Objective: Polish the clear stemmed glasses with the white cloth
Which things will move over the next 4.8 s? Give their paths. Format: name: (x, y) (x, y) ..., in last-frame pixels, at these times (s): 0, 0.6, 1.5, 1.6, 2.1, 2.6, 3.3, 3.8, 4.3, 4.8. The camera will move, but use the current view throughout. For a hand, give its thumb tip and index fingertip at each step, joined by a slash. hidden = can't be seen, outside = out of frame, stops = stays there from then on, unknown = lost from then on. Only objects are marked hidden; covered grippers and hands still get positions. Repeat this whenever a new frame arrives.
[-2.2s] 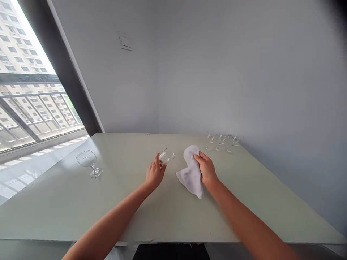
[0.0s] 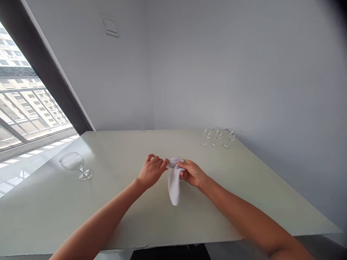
white cloth: (174, 179) (176, 158) (183, 147) (193, 135) (175, 144) (181, 142) (175, 152) (171, 161) (168, 164) (166, 154)
clear stemmed glass: (170, 163) (171, 146) (165, 157) (165, 149) (170, 156) (177, 150) (173, 146) (168, 147) (161, 149) (153, 144)
left hand: (167, 167)/(169, 161) (167, 152)/(168, 144) (163, 153)/(169, 163) (162, 149)/(168, 157) (170, 161)/(167, 167) (176, 155)/(177, 156) (168, 153)/(172, 151) (171, 151)/(172, 148) (170, 151)/(165, 146) (161, 144)/(157, 144)
right hand: (178, 161)/(175, 162) (178, 144)/(176, 146) (193, 151)/(182, 150) (198, 142)/(188, 137) (175, 153)/(172, 157) (187, 139)/(188, 142) (174, 153)/(170, 153) (174, 151)/(172, 155) (169, 158)/(168, 159) (168, 163)/(162, 159)

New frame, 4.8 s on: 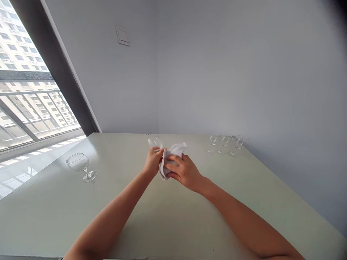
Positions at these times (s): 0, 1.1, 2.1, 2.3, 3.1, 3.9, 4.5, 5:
white cloth: (170, 159) (174, 161) (175, 168) (165, 200) (169, 200) stops
clear stemmed glass: (157, 148) (155, 147) (162, 151) (157, 145) (195, 145) (200, 141) stops
left hand: (166, 148)/(161, 148) (165, 149)/(159, 147) (169, 153)/(164, 153) (166, 149)/(160, 149) (174, 169)/(171, 156) (170, 172)/(170, 165) (148, 162)/(146, 155) (91, 170)/(75, 170)
right hand: (172, 169)/(166, 164) (180, 153)/(178, 156) (175, 159)/(170, 160) (166, 173)/(165, 171) (190, 154)/(189, 156) (197, 148)/(196, 149) (178, 171)/(180, 178) (178, 176)/(179, 181)

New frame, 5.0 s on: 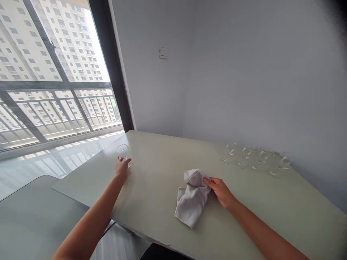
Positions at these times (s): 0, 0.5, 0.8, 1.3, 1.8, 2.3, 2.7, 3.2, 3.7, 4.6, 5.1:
white cloth: (192, 198) (213, 185) (195, 158) (202, 178) (205, 180) (213, 173) (195, 176) (193, 180) (197, 176) (204, 181) (204, 180)
clear stemmed glass: (124, 155) (163, 153) (191, 168) (197, 173) (192, 164) (190, 161) (192, 162) (192, 168) (194, 167) (195, 173) (194, 174)
left hand: (131, 158)/(121, 156) (165, 158)/(164, 159) (193, 172)/(192, 178) (193, 176)/(192, 173) (188, 167)/(188, 167) (185, 166)/(186, 164) (186, 167)/(187, 162) (188, 170)/(190, 165) (191, 172)/(190, 167) (193, 174)/(194, 176) (192, 175)/(192, 181)
right hand: (203, 180)/(204, 185) (218, 164)/(219, 169) (197, 169)/(196, 167) (203, 160)/(206, 170) (197, 166)/(194, 169) (216, 156)/(217, 157) (199, 171)/(193, 163) (200, 171)/(196, 171) (201, 169)/(199, 170) (206, 176)/(203, 175) (205, 178)/(201, 175)

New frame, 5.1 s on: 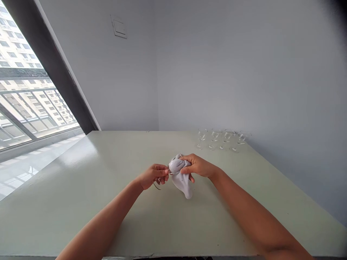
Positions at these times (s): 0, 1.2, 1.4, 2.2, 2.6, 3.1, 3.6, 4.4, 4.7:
white cloth: (181, 176) (183, 147) (183, 155) (174, 156) (163, 162) (165, 169) (166, 165) (170, 152) (170, 154)
clear stemmed glass: (171, 170) (164, 162) (160, 152) (165, 157) (159, 152) (155, 156) (153, 157) (149, 156) (142, 152)
left hand: (169, 171)/(170, 177) (162, 165)/(167, 170) (158, 156)/(165, 157) (164, 162)/(166, 174) (158, 158)/(163, 160) (157, 159)/(161, 150) (160, 160)/(153, 149) (154, 155)/(143, 147) (148, 153)/(134, 145)
right hand: (182, 172)/(177, 170) (190, 152)/(180, 145) (185, 149)/(182, 146) (174, 140)/(158, 149) (166, 156)/(159, 157) (161, 161)/(161, 164) (162, 165)/(162, 165) (169, 153)/(170, 154) (171, 147)/(170, 152)

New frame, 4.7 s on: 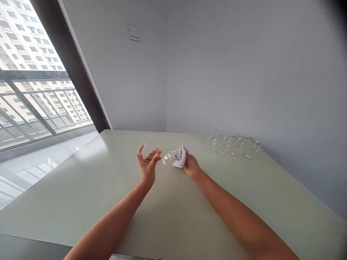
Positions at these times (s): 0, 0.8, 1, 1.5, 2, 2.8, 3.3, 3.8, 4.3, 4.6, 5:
white cloth: (179, 157) (174, 164) (175, 165) (176, 162) (172, 165) (184, 165) (184, 183) (184, 194) stops
clear stemmed glass: (152, 154) (156, 159) (151, 155) (155, 157) (157, 158) (162, 151) (149, 151) (187, 159) (262, 159) (276, 158) (270, 153)
left hand: (158, 155)/(145, 147) (165, 159)/(161, 158) (160, 156)/(156, 156) (162, 157)/(159, 157) (162, 158)/(158, 158) (173, 156)/(172, 156) (160, 156)/(155, 154) (192, 168)/(190, 163) (172, 183)/(172, 178) stops
right hand: (181, 150)/(179, 155) (171, 162)/(172, 158) (173, 162)/(173, 161) (175, 160)/(175, 156) (173, 165)/(172, 159) (187, 162)/(184, 161) (183, 178)/(182, 176) (187, 171)/(186, 174) (252, 166)/(250, 170) (267, 164)/(266, 165) (263, 159)/(263, 160)

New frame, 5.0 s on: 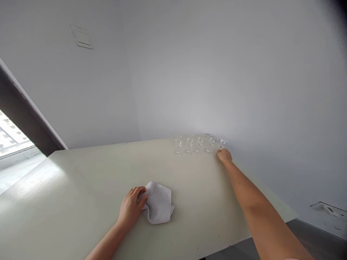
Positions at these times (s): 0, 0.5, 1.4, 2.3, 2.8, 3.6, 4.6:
white cloth: (158, 203) (156, 204) (156, 175) (164, 169) (134, 157) outside (149, 231)
left hand: (145, 195)/(146, 192) (138, 217)/(143, 192) (124, 182)/(131, 177) (173, 172)/(167, 167) (144, 159)/(138, 152) (33, 208)/(12, 208) outside/(157, 224)
right hand: (218, 152)/(219, 152) (188, 180)/(186, 180) (179, 177)/(177, 180) (185, 179)/(183, 179) (185, 181)/(182, 183) (184, 183)/(183, 183) (190, 181)/(188, 179)

